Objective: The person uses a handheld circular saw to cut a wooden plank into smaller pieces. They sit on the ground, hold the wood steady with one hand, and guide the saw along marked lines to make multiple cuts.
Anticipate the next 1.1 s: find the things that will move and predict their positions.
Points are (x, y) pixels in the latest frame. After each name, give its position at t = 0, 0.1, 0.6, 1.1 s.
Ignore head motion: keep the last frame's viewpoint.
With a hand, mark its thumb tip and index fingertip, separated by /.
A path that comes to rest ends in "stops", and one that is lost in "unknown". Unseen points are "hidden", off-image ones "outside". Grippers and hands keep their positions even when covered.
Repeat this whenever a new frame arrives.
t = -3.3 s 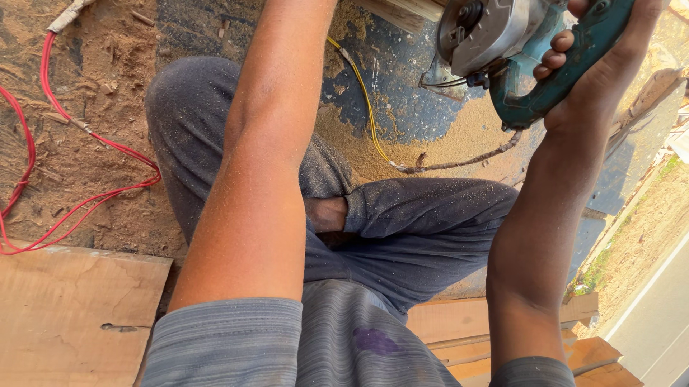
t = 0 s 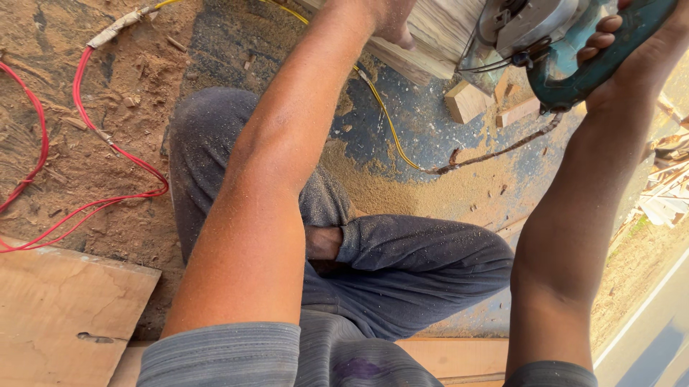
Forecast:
teal handheld circular saw: (565, 41) (568, 35) (578, 36) (551, 178)
right hand: (688, 13)/(628, 18) (688, 9)/(632, 9) (663, 37)/(645, 38) (598, 182)/(594, 177)

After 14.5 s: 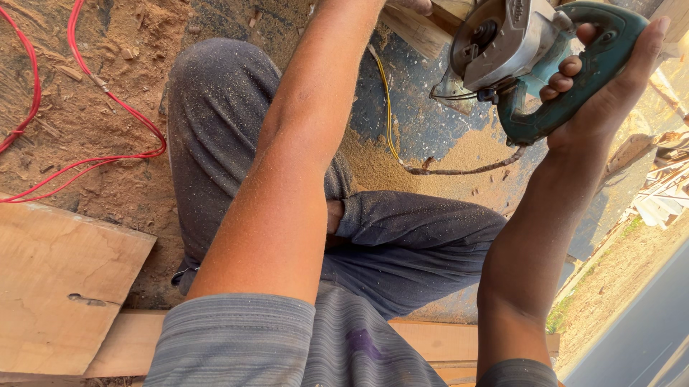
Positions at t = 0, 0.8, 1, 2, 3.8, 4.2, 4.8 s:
teal handheld circular saw: (540, 62) (543, 54) (547, 50) (563, 33) (593, 10) (547, 175) (510, 208)
right hand: (658, 52)/(581, 50) (669, 35)/(593, 47) (669, 34)/(593, 39) outside/(615, 17) outside (581, 198)/(582, 189) (536, 234)/(527, 236)

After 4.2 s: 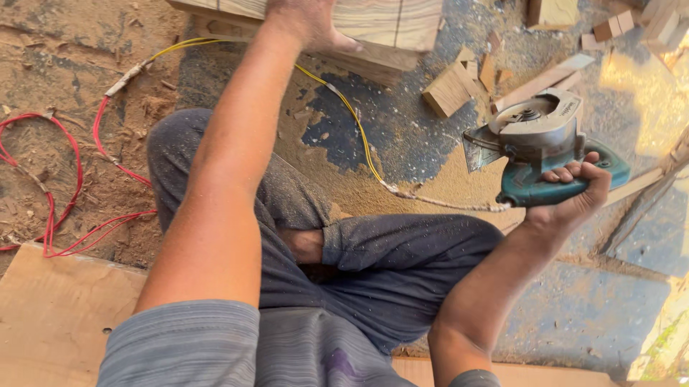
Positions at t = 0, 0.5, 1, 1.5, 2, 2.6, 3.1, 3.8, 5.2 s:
teal handheld circular saw: (547, 148) (528, 195) (517, 195) (505, 194) (505, 190) (509, 189) (506, 184) (505, 181) (513, 177)
dark-grained wooden plank with black cut lines: (297, 14) (338, 30) (339, 29) (353, 20) (367, 64) (367, 136) (369, 159) stops
pale wooden plank with pencil lines: (307, 41) (307, 41) (307, 41) (307, 41) (307, 41) (307, 41) (307, 41) (307, 41) (311, 62)
pale yellowish wooden plank: hidden hidden hidden hidden hidden (326, 28) (326, 28) (326, 28) (317, 92)
dark brown wooden plank: (323, 61) (323, 61) (323, 61) (323, 61) (323, 61) (323, 61) (323, 61) (323, 61) (333, 105)
right hand: (593, 163)/(596, 154) (570, 220)/(561, 224) (557, 215)/(551, 220) (544, 212)/(539, 216) (545, 205)/(541, 210) (547, 202)/(542, 208) (551, 199)/(544, 203) (546, 194)/(541, 199) (555, 192)/(549, 197)

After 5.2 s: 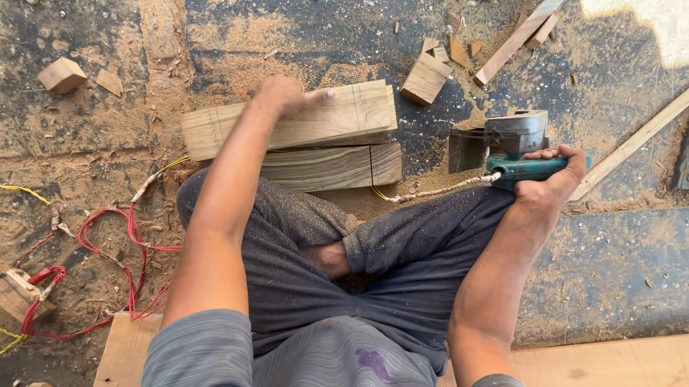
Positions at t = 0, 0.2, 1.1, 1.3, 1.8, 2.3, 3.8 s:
teal handheld circular saw: (515, 148) (515, 153) (518, 145) (519, 146) (530, 155) (522, 154) (527, 168)
dark-grained wooden plank with black cut lines: (312, 169) (312, 169) (360, 158) (403, 127) (342, 8) (309, 53) (309, 53)
pale wooden plank with pencil lines: (286, 118) (294, 115) (294, 115) (294, 115) (294, 115) (294, 115) (289, 81)
pale yellowish wooden plank: (299, 139) (305, 139) (305, 139) (305, 139) (305, 139) (305, 139) (300, 107)
dark brown wooden plank: (323, 145) (329, 145) (329, 145) (329, 145) (329, 145) (329, 145) (325, 117)
left hand: (329, 93)/(293, 105) (347, 128)/(329, 110) (357, 177)/(382, 134) (393, 161)/(409, 96) (353, 49)/outside (322, 70)/(310, 63) (300, 85)/(300, 105)
right hand: (566, 146)/(563, 155) (566, 148)/(564, 157) (569, 143)/(564, 151) (569, 144)/(565, 150) (580, 152)/(577, 160) (575, 150)/(572, 159) (583, 163)/(583, 172)

